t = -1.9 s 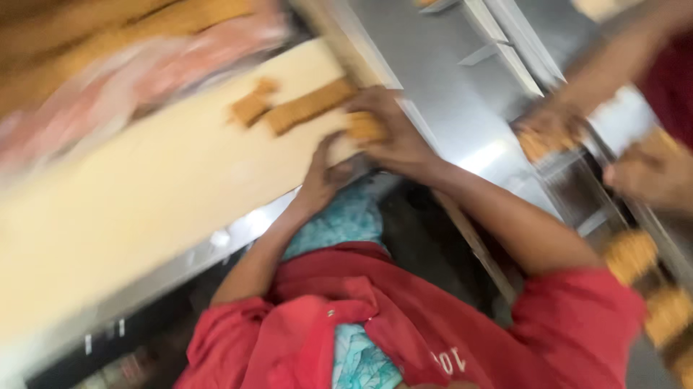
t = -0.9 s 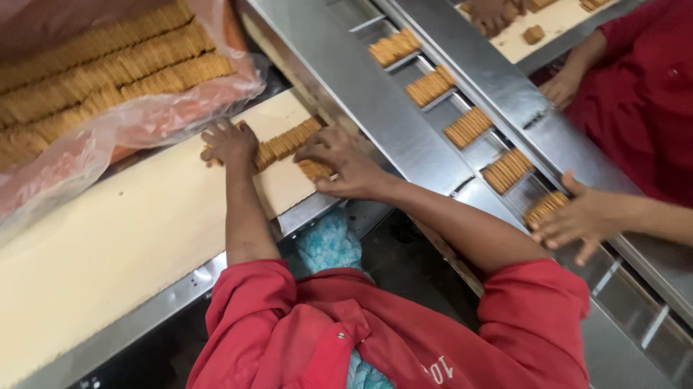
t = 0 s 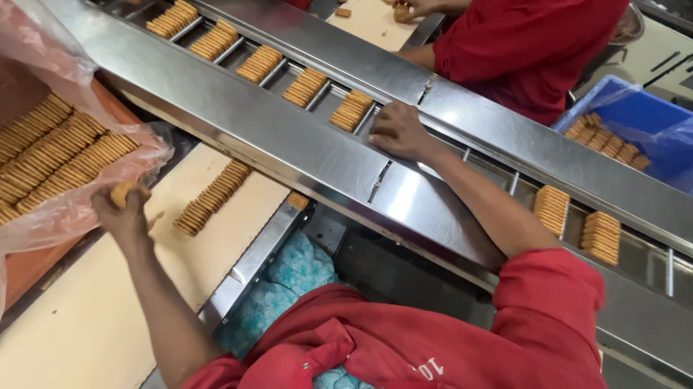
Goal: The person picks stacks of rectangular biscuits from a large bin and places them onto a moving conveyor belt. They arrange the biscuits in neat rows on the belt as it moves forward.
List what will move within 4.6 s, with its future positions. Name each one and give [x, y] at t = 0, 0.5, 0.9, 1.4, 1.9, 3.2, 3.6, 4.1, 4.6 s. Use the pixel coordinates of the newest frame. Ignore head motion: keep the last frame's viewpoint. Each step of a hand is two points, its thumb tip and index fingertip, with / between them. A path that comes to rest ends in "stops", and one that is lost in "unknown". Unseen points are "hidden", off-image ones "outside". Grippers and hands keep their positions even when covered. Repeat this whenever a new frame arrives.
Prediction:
stack of biscuits: [386, 130] [326, 101] [326, 101] [326, 101] hidden hidden hidden hidden hidden
stack of biscuits: [127, 194] [290, 131] [304, 105] [229, 71] [229, 71] hidden hidden hidden hidden
stack of biscuits: [226, 183] [226, 183] [226, 183] [199, 200] [213, 210] [278, 87] [242, 51] stops
stack of biscuits: [196, 216] [196, 216] [196, 216] [184, 219] [195, 225] [193, 196] [289, 149] [355, 116] [380, 126]
left hand: [140, 188]/[118, 181] [290, 133]/[248, 80] [206, 201]/[175, 180] [185, 239]/[138, 227] [175, 248]/[159, 236] [184, 196]/[171, 178] [268, 143]/[238, 94] [356, 137]/[350, 108] [360, 125]/[363, 113]
right hand: [373, 141]/[376, 130] [298, 153]/[281, 117] [300, 118]/[291, 100] [180, 196]/[157, 176] [218, 208]/[199, 197] [239, 120]/[237, 103] [279, 162]/[265, 133] [352, 121]/[348, 106] [382, 141]/[376, 120]

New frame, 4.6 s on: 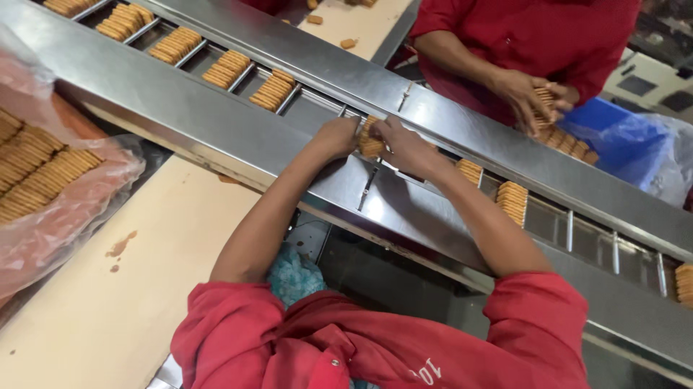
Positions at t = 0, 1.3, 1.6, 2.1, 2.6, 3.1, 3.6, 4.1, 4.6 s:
stack of biscuits: hidden hidden hidden [12, 213] [36, 214] [170, 252] [150, 258] [340, 133] [275, 96]
stack of biscuits: hidden hidden hidden outside outside [59, 318] [72, 311] [57, 310] [261, 179]
left hand: [354, 139]/[355, 126] [144, 149]/[98, 123] outside outside outside [64, 313]/[67, 302] [112, 308]/[94, 297] [80, 299]/[61, 294] [266, 180]/[241, 142]
right hand: [379, 154]/[372, 134] [89, 128]/[57, 113] outside outside outside [108, 278]/[100, 269] [113, 295]/[92, 266] [312, 156]/[312, 129] [321, 161]/[308, 129]

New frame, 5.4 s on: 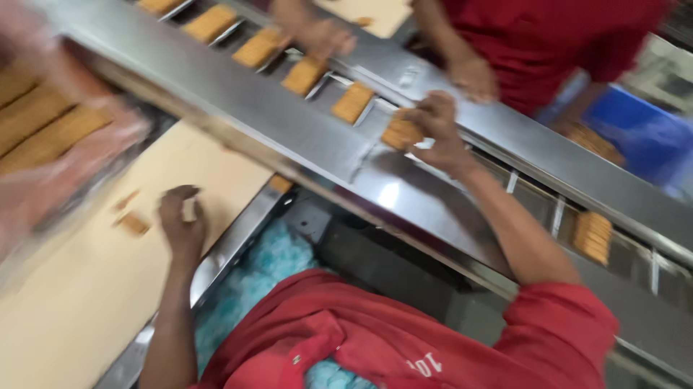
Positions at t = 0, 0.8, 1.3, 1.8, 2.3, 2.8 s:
stack of biscuits: [402, 130] [178, 42] stops
stack of biscuits: hidden outside outside [222, 170] [309, 100] [221, 76]
left hand: [199, 200]/[199, 189] [38, 130]/outside [31, 129]/outside [237, 185]/[219, 128] [175, 123]/[170, 108] [68, 116]/[44, 100]
right hand: [404, 149]/[404, 119] [215, 213]/[199, 200] [216, 209]/[202, 202] [243, 178]/[210, 139] [310, 111]/[309, 89] [220, 184]/[208, 181]

